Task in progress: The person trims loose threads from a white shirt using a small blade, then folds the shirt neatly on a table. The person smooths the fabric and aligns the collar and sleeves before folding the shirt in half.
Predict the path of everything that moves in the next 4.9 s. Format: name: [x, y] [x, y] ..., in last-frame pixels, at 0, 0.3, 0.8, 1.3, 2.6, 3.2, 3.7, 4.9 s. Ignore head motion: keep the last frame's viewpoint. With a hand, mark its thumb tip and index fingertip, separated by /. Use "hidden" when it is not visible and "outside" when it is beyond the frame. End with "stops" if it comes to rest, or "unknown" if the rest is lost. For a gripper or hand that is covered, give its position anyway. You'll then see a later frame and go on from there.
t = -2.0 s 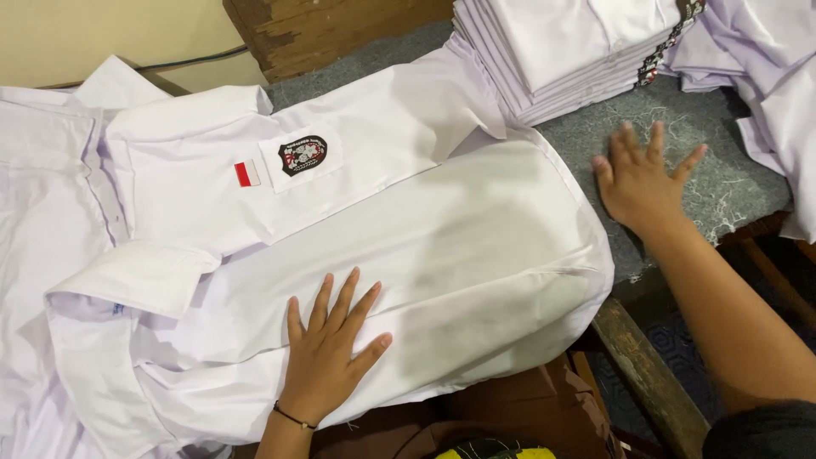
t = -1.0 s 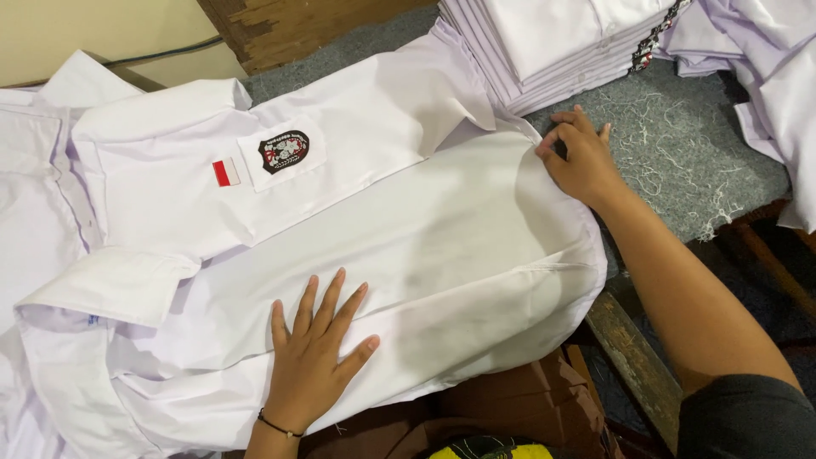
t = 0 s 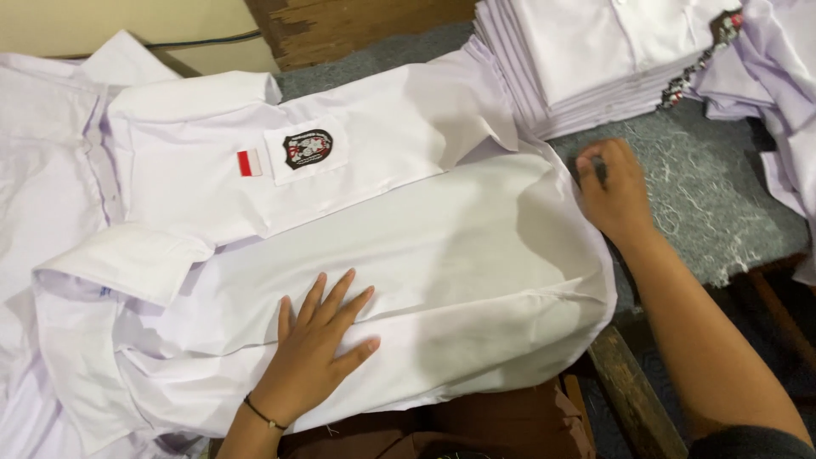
white shirt with badge and flag patch: [335, 242] [335, 242] [328, 244] [316, 241] [320, 240] [333, 241] [339, 239] [347, 234]
pink and black thread snips: hidden hidden hidden hidden [377, 92] [571, 110] [573, 125] [575, 132]
left hand: [376, 342]/[372, 293] [418, 234]/[417, 200] [443, 184]/[431, 154] [396, 157]/[380, 118] [422, 171]/[423, 155] [440, 105]/[437, 107] [465, 99]/[445, 49] [517, 140]/[515, 130]
right hand: [587, 163]/[586, 162] [499, 145]/[493, 145] [415, 78]/[417, 57] [428, 145]/[435, 138] [384, 104]/[393, 95] [559, 123]/[559, 116] [549, 139]/[570, 140] [561, 151]/[573, 151]

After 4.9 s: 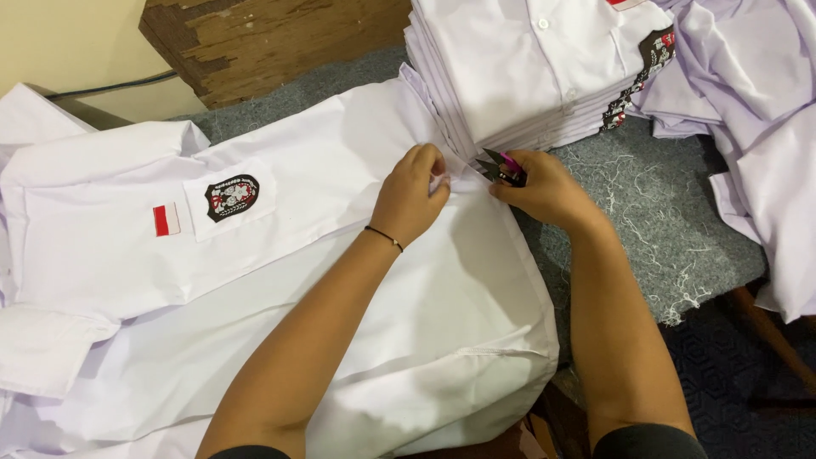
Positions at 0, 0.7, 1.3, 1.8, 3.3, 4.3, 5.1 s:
white shirt with badge and flag patch: [265, 296] [266, 291] [267, 282] [269, 280] [269, 281] [274, 280] [275, 275]
pink and black thread snips: [505, 170] [507, 161] [526, 228] [523, 232] [514, 225] [558, 218] [530, 231]
left hand: [444, 182]/[441, 171] [487, 212]/[481, 208] [479, 202]/[478, 209] [490, 214]/[485, 206] [483, 206]/[478, 215] [496, 190]/[522, 174] [494, 220]/[499, 207]
right hand: [492, 191]/[506, 189] [495, 175]/[510, 188] [522, 239]/[525, 208] [518, 237]/[521, 216] [515, 232]/[514, 220] [546, 212]/[559, 195] [524, 231]/[530, 215]

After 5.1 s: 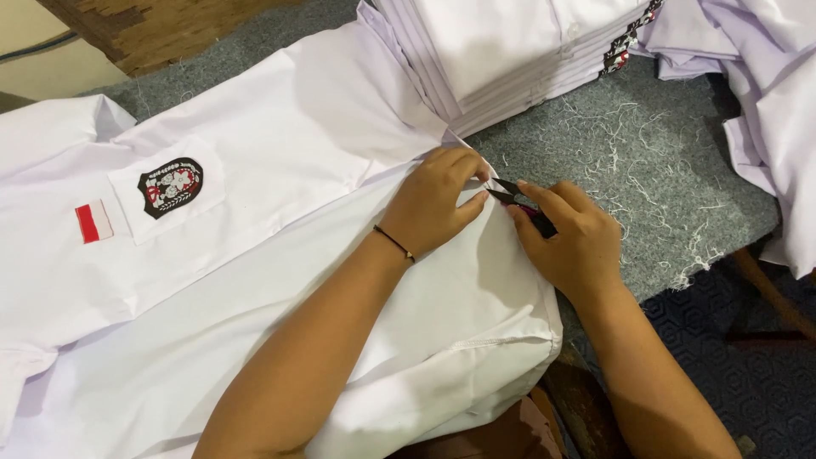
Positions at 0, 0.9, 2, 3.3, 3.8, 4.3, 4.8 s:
pink and black thread snips: [524, 205] [515, 203] [515, 203] [514, 203] [537, 191] [566, 180] [533, 185]
left hand: [481, 195]/[486, 179] [481, 194]/[481, 176] [482, 184]/[478, 183] [482, 181]/[476, 168] [475, 166]/[474, 168] [479, 157]/[517, 133] [404, 302]/[422, 276]
right hand: [516, 206]/[523, 186] [514, 205]/[515, 190] [512, 206]/[517, 191] [514, 203]/[515, 191] [521, 190]/[536, 171] [561, 177]/[565, 160] [535, 198]/[542, 173]

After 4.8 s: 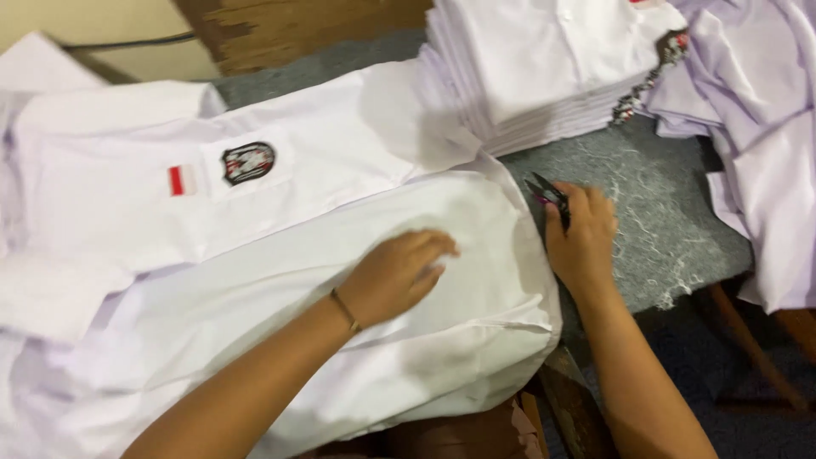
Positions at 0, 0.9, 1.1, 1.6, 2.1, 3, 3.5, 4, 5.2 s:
white shirt with badge and flag patch: [278, 252] [259, 278] [253, 278] [236, 293] [260, 280] stops
pink and black thread snips: [549, 198] [589, 193] stops
left hand: [439, 268]/[455, 249] outside/[232, 401] [208, 452]/[217, 441] outside/[213, 438] [144, 443]/[133, 436] [182, 361]/[175, 343] [173, 335]/[144, 295] stops
right hand: [550, 209]/[558, 188] [239, 368]/[234, 311] [253, 348]/[242, 297] [249, 357]/[232, 305] [529, 288]/[556, 294] [347, 312]/[342, 278] [419, 253]/[418, 216] [324, 298]/[318, 288] [462, 273]/[440, 254]

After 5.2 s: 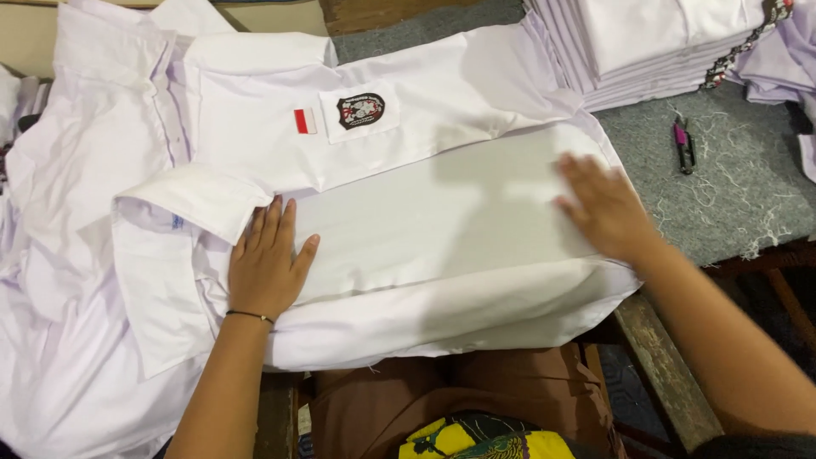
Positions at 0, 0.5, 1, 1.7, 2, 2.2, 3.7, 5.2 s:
white shirt with badge and flag patch: [383, 201] [383, 201] [382, 204] [373, 214] [372, 216] [375, 211] [382, 197] [379, 195]
left hand: [316, 239]/[289, 205] [255, 316]/[262, 292] [238, 362]/[243, 364] [356, 402]/[354, 364] [367, 378]/[376, 356] [382, 374]/[372, 318] [380, 269]/[378, 270] [369, 280]/[377, 286]
right hand: [566, 203]/[552, 180] [536, 257]/[527, 228] [427, 368]/[429, 355] [467, 368]/[463, 374] [472, 371]/[484, 382] [487, 337]/[500, 355] [494, 273]/[483, 274] [528, 249]/[500, 223]

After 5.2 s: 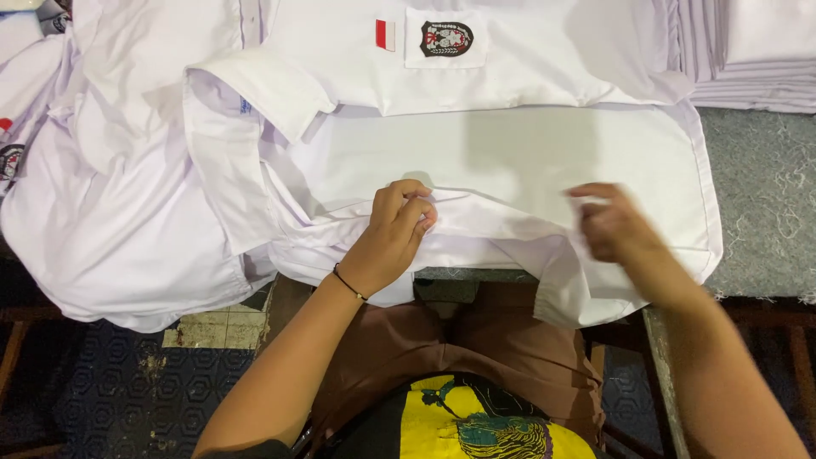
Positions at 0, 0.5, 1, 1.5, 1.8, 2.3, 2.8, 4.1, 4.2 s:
pink and black thread snips: hidden [472, 226] [458, 222] [458, 225] [505, 203] [555, 205] [568, 219] [577, 238] [576, 238]
left hand: [419, 219]/[425, 228] [425, 216]/[423, 223] [427, 217]/[424, 221] [427, 215]/[425, 220] [418, 207]/[420, 215] [506, 294]/[515, 274] [506, 245]/[497, 237] [508, 226]/[505, 228] [508, 226]/[505, 228]
right hand: [594, 231]/[569, 198] [466, 231]/[458, 217] [459, 226]/[452, 213] [459, 229]/[452, 217] [521, 202]/[505, 202] [564, 204]/[538, 219] [560, 216]/[540, 221] [546, 238]/[539, 228] [546, 238]/[539, 228]

